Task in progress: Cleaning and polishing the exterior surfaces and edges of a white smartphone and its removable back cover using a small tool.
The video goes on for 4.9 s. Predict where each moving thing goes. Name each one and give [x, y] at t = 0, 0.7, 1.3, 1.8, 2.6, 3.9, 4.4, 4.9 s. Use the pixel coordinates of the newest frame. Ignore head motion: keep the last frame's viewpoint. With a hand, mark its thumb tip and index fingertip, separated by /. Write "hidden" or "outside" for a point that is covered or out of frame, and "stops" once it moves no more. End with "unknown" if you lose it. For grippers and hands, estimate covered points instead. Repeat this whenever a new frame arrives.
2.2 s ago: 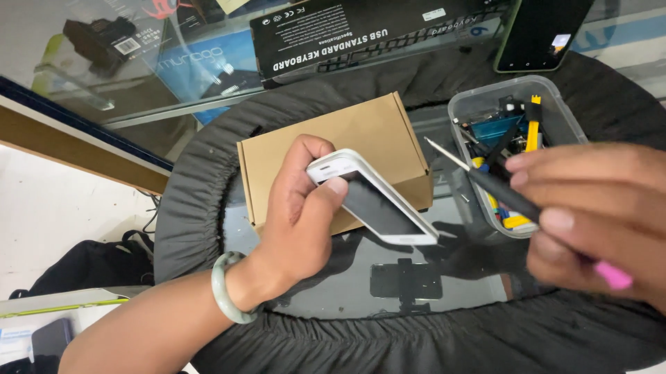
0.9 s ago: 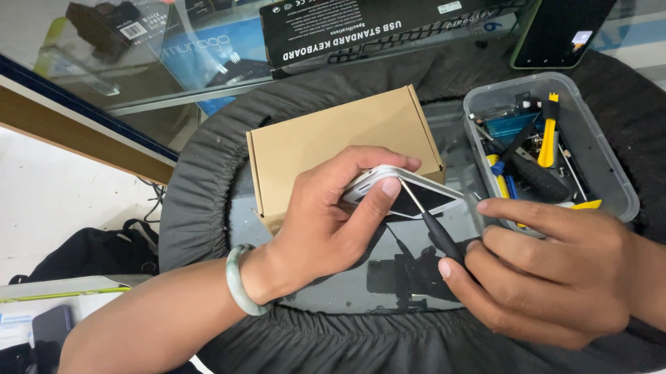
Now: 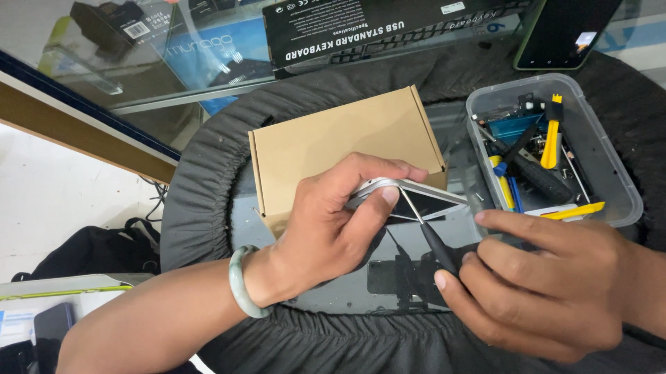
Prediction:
white smartphone: [406, 198] [411, 196] [440, 197] [432, 184] [328, 176] [406, 151] [430, 136] [414, 128]
black screwdriver with pink cap: [439, 247] [595, 173] [527, 168] [510, 186] [478, 222] hidden hidden hidden
left hand: [391, 187]/[405, 174] [377, 174]/[393, 160] [386, 205]/[407, 189] [372, 186]/[374, 126] [274, 118]/[345, 85] [391, 191]/[351, 81] [358, 163]/[370, 111] [344, 142]/[360, 92]
right hand: [470, 308]/[447, 280] [598, 184]/[627, 151] [512, 151]/[516, 103] [499, 238]/[488, 186] [317, 266]/[301, 224] [485, 104]/[451, 147] [504, 78]/[479, 130] [483, 86]/[453, 116]

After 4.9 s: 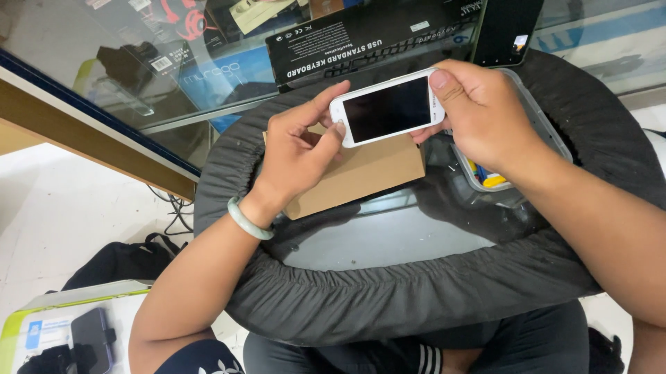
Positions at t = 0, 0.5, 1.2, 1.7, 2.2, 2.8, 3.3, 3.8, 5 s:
white smartphone: [388, 109] [392, 113] [396, 120] [379, 61] [384, 82] [368, 99] [371, 102] [371, 101] [374, 148]
left hand: [338, 125]/[347, 86] [336, 121]/[356, 106] [347, 129]/[362, 118] [347, 119]/[349, 92] [361, 138]/[362, 104] [346, 127]/[360, 89] [348, 134]/[358, 91] [353, 131]/[356, 86] [362, 134]/[364, 100]
right hand: [432, 73]/[416, 98] [431, 73]/[422, 102] [431, 74]/[429, 107] [395, 120]/[382, 111] [391, 139]/[384, 130] [389, 152]/[376, 137] [392, 150]/[380, 141] [396, 145]/[381, 141] [393, 121]/[393, 116]

